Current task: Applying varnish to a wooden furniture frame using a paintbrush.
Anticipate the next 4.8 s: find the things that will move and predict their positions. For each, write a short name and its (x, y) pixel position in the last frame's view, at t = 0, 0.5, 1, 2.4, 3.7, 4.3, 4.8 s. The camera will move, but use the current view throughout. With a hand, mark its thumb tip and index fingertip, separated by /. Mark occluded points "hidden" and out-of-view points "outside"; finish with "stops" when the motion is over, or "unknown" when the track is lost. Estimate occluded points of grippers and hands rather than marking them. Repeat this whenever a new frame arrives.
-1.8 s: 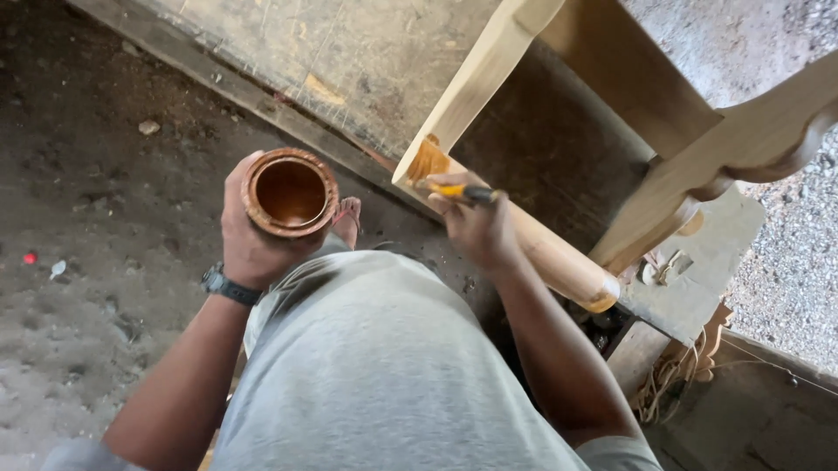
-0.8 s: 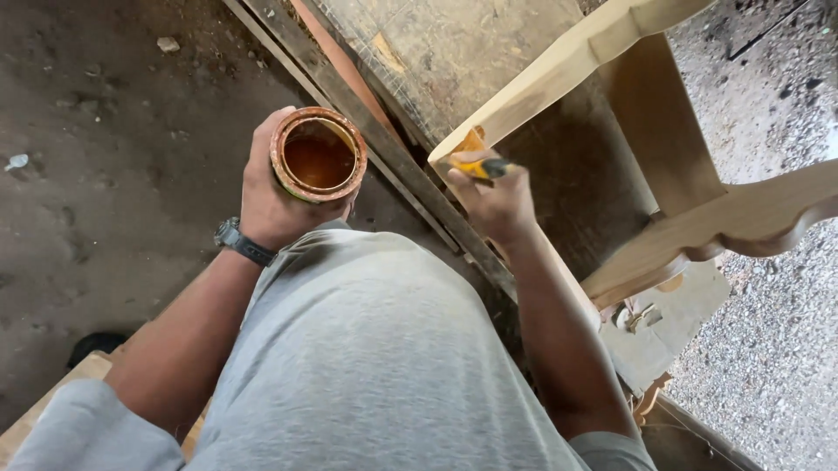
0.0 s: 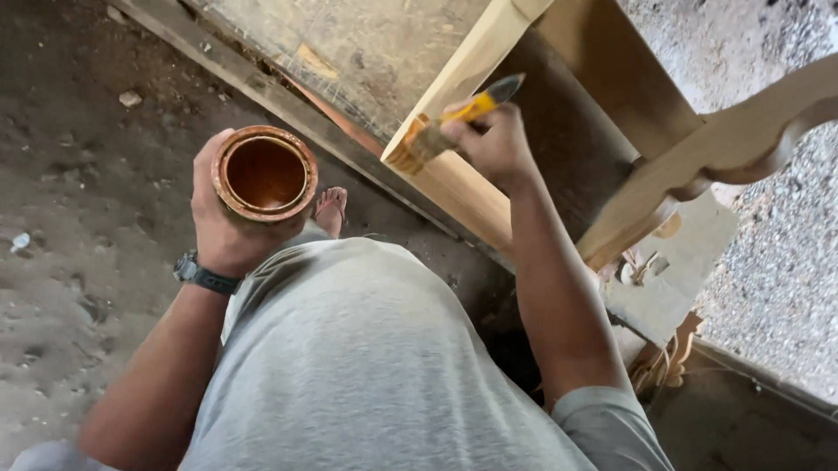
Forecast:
open varnish can: (264, 175) (269, 166) (269, 149) (285, 144) (293, 123) (323, 128) (325, 147)
yellow-handled paintbrush: (454, 122) (470, 94) (458, 106) (502, 140) (504, 145) (503, 135) (479, 139)
left hand: (304, 203)/(229, 129) (305, 187)/(242, 125) (305, 178)/(242, 103) (317, 184)/(262, 101) (324, 166)/(270, 78) (358, 172)/(300, 82) (361, 184)/(297, 101)
right hand: (441, 132)/(442, 119) (447, 101)/(451, 88) (441, 116)/(442, 100) (486, 135)/(491, 146) (484, 135)/(489, 145) (490, 146)/(500, 152) (462, 130)/(465, 139)

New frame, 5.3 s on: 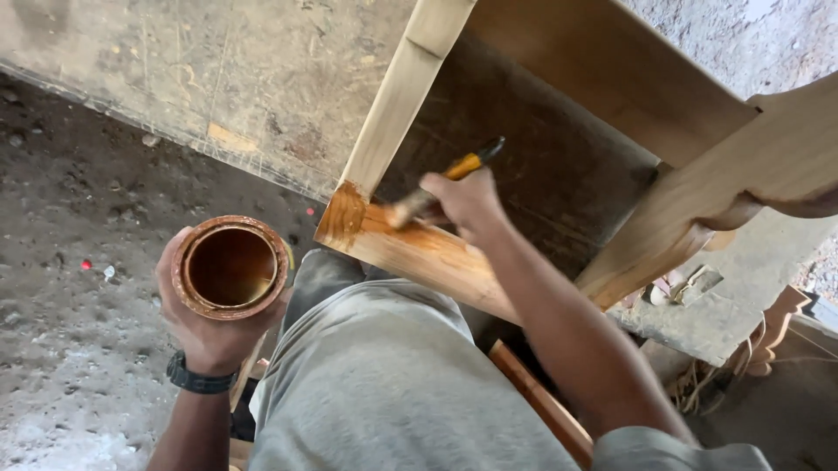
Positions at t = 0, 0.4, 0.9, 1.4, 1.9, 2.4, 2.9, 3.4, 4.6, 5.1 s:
open varnish can: (232, 268) (242, 274) (204, 274) (186, 268) (180, 199) (293, 251) (332, 275) (342, 260) (281, 167) (281, 167)
yellow-handled paintbrush: (445, 181) (425, 167) (395, 192) (343, 215) (486, 206) (358, 261) (430, 285) (482, 270) (594, 237) (582, 233)
left hand: (284, 292)/(186, 235) (293, 292)/(195, 237) (270, 289)/(146, 243) (243, 289)/(130, 234) (235, 233)/(140, 146) (310, 290)/(295, 206) (316, 314)/(345, 232) (329, 305)/(353, 210) (311, 228)/(292, 113) unknown
right hand: (427, 180)/(439, 184) (409, 170)/(423, 176) (378, 202)/(388, 183) (315, 227)/(324, 216) (435, 206)/(445, 193) (323, 267)/(353, 242) (405, 293)/(419, 274) (489, 265)/(484, 252) (567, 252)/(572, 256) (560, 257)/(580, 244)

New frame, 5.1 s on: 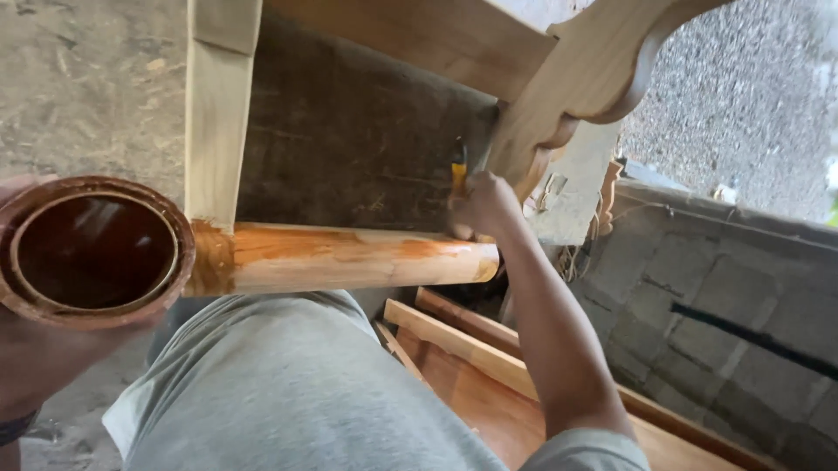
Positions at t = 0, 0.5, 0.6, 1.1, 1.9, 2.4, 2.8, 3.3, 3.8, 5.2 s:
open varnish can: (107, 257) (107, 257) (107, 257) (109, 265) (82, 283) (68, 283) (53, 300) (34, 318) (43, 313) (57, 281)
yellow-handled paintbrush: (458, 186) (441, 193) (448, 185) (429, 196) (409, 192) (459, 201) (450, 199) (465, 200) (461, 196) (458, 199)
right hand: (447, 215)/(460, 196) (440, 205)/(444, 205) (441, 204)/(449, 205) (428, 196)/(432, 204) (421, 204)/(424, 206) (462, 217)/(470, 205) (456, 215)/(465, 207) (467, 216)/(478, 213) (463, 209)/(473, 206) (440, 217)/(445, 215)

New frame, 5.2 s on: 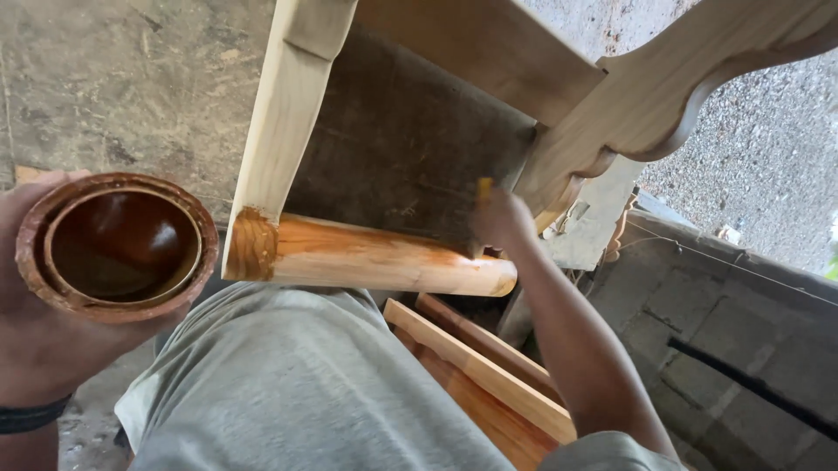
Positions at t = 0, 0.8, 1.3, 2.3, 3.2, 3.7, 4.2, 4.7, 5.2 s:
open varnish can: (118, 246) (120, 237) (106, 241) (145, 256) (158, 291) (167, 294) (191, 287) (149, 255) (129, 226)
yellow-handled paintbrush: (482, 209) (364, 169) (351, 160) (350, 177) (361, 174) (370, 166) (340, 179) (371, 170) (397, 182)
left hand: (197, 291)/(67, 177) (189, 294)/(53, 172) (181, 295)/(39, 179) (210, 312)/(96, 197) (233, 323)/(128, 236) (237, 320)/(134, 243) (249, 314)/(149, 231) (216, 291)/(93, 194) (200, 282)/(72, 162)
right hand: (462, 225)/(467, 224) (369, 195)/(373, 196) (331, 178)/(335, 181) (320, 175)/(324, 180) (329, 168)/(334, 174) (336, 167)/(339, 177) (329, 182)/(333, 190) (373, 208)/(384, 214) (386, 211)/(389, 202)

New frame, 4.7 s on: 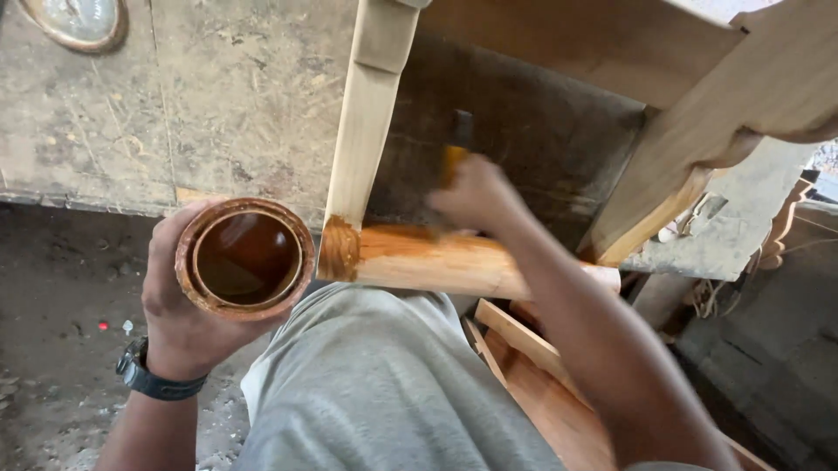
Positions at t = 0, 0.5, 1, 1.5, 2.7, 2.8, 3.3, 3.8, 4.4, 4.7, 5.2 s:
open varnish can: (245, 259) (231, 235) (232, 230) (229, 236) (305, 372) (322, 360) (319, 360) (246, 350) (190, 329) (163, 317) (132, 322)
yellow-handled paintbrush: (450, 173) (478, 183) (606, 209) (565, 201) (385, 338) (399, 350) (423, 397) (519, 258) (482, 225) (539, 233) (569, 223)
left hand: (298, 291)/(204, 210) (285, 282)/(190, 185) (284, 281)/(192, 177) (280, 290)/(188, 185) (319, 396)/(308, 352) (325, 394)/(315, 329) (322, 394)/(316, 321) (272, 382)/(233, 316) (237, 356)/(151, 285) (209, 343)/(121, 278) (183, 350)/(82, 281)
right hand: (453, 211)/(464, 217) (466, 213)/(469, 203) (571, 216)/(583, 226) (541, 216)/(548, 226) (352, 348)/(366, 325) (369, 358)/(383, 334) (390, 407)/(402, 377) (513, 254)/(520, 248) (491, 235)/(486, 230) (537, 229)/(540, 228) (537, 223)/(553, 222)

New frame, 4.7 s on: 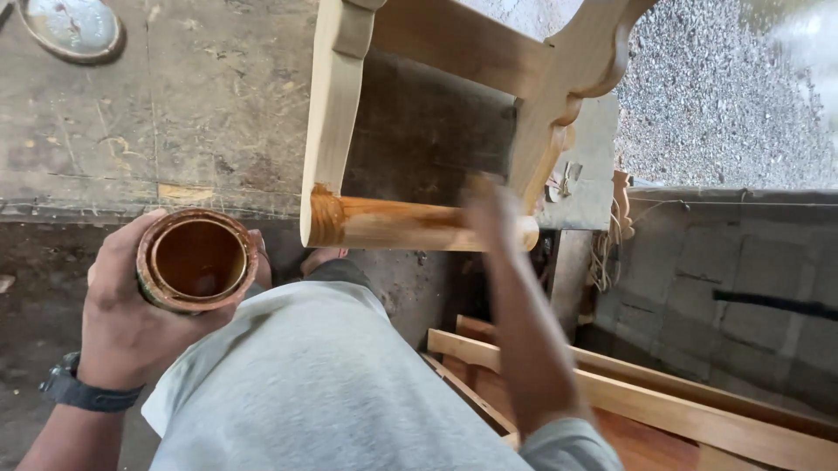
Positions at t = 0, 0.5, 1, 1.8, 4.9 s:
open varnish can: (196, 260) (164, 270) (172, 277) (197, 267) hidden
yellow-handled paintbrush: (474, 196) (493, 182) (522, 190) (401, 201) (513, 211)
left hand: (236, 290)/(162, 217) (209, 301)/(121, 226) (215, 308)/(126, 235) (239, 299)/(161, 225) unknown
right hand: (473, 192)/(474, 194) (471, 186)/(481, 187) (492, 187)/(497, 190) (394, 197)/(394, 199) (510, 204)/(517, 208)

